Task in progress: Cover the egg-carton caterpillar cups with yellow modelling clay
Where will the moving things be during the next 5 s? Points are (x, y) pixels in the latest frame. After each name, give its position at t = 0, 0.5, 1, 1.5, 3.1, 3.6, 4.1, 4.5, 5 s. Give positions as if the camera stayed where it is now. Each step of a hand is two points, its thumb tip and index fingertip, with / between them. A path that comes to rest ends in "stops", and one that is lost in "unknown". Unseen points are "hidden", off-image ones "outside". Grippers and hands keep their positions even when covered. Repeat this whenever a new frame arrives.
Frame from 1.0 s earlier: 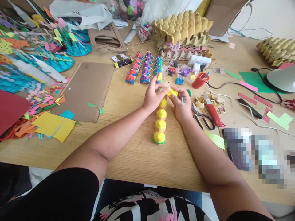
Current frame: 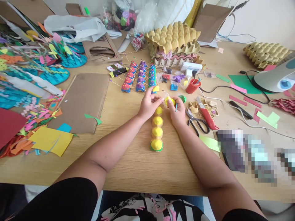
small yellow clay piece: (156, 89) (156, 91) (155, 92) (158, 95) (166, 97) (162, 97) stops
yellow clay lump in clear wrapper: (169, 101) (197, 90) (200, 106) (198, 110) stops
thin blue stick tool: (176, 107) (203, 99) (191, 102) (179, 106) (171, 108) (172, 107) (173, 105) stops
left hand: (165, 98)/(157, 87) (156, 90)/(157, 91) (154, 89)/(155, 93) (155, 89)/(157, 98) (157, 95)/(168, 98) unknown
right hand: (168, 99)/(168, 99) (197, 90)/(198, 89) (197, 104)/(200, 103) (178, 95)/(174, 101) (163, 98)/(163, 106) (164, 97)/(162, 103) (163, 98)/(168, 100) (162, 98)/(167, 97) (162, 99)/(167, 95)

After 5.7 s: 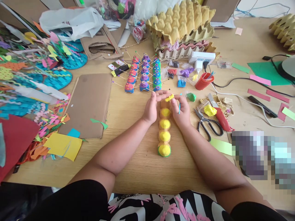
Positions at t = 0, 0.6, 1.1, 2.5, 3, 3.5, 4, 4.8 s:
left hand: (150, 90)/(171, 95) (158, 97)/(176, 100) (151, 90)/(173, 96) (154, 92)/(174, 97) (172, 98)/(172, 96) (170, 97)/(170, 102) (171, 97)/(169, 99) (168, 96)/(167, 100)
right hand: (171, 98)/(171, 100) (172, 99)/(174, 106) (170, 98)/(171, 103) (174, 97)/(172, 104) (175, 98)/(172, 105) (175, 98)/(173, 100) (178, 95)/(176, 105) (176, 97)/(176, 107)

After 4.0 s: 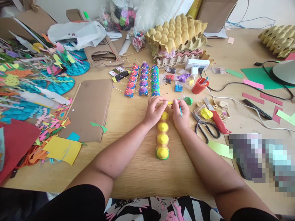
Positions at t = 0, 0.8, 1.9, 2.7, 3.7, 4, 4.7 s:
right hand: (174, 98)/(173, 108) (172, 101)/(173, 110) (171, 102)/(172, 111) (171, 100)/(171, 111) (168, 100)/(169, 102) (168, 100)/(169, 108) (169, 99)/(170, 103)

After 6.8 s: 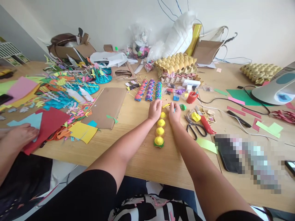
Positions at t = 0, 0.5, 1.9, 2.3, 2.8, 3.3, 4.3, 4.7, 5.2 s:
small yellow clay piece: (166, 106) (169, 105) hidden (173, 110) (175, 110) (169, 107) (173, 107) (173, 107) (170, 109)
left hand: (161, 100)/(163, 103) (161, 100)/(162, 103) (158, 99)/(156, 108) (158, 99)/(156, 108) (155, 98)/(155, 105) (155, 98)/(153, 95) (159, 99)/(157, 97) (152, 98)/(155, 104) (155, 98)/(155, 101)

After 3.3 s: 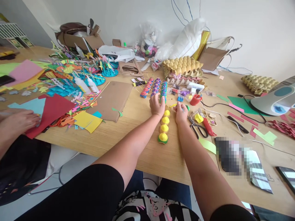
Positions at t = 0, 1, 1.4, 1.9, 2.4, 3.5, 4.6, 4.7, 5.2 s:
small yellow clay piece: (174, 106) (178, 106) (178, 107) (175, 108) (176, 109) (176, 109) stops
left hand: (162, 96)/(160, 93) (165, 97)/(163, 95) (158, 95)/(161, 102) (162, 96)/(161, 99) (169, 102)/(167, 100) (166, 99)/(165, 98) (162, 107)/(160, 106) stops

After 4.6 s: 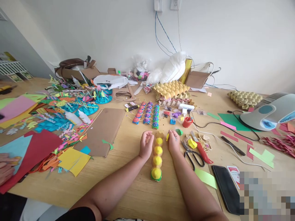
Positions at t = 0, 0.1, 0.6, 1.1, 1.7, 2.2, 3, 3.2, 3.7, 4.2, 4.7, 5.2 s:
small yellow clay piece: (167, 137) (168, 137) (168, 138) (174, 158) (169, 162) (169, 161) (169, 154) (166, 153) (164, 156) (162, 157) (160, 155) (159, 157)
thin blue stick tool: hidden hidden hidden hidden (181, 166) (179, 166) (181, 161) hidden hidden hidden (177, 164) (174, 164)
left hand: (152, 135)/(151, 133) (152, 135)/(151, 133) (154, 135)/(153, 132) (155, 158)/(156, 152) (156, 159)/(159, 156) (157, 160)/(159, 155) (156, 157)/(159, 148) (156, 157)/(158, 151) (157, 159)/(159, 156) (158, 160)/(159, 154) (157, 157)/(156, 156) (157, 158)/(158, 156)
right hand: (169, 130)/(169, 136) (170, 130)/(170, 136) (170, 131)/(170, 138) (176, 150)/(176, 157) (170, 152)/(169, 163) (170, 151)/(170, 162) (174, 149)/(170, 152) (173, 149)/(170, 152) (171, 151)/(168, 154) (169, 152)/(166, 156) (168, 153)/(164, 151) (163, 155)/(162, 157)

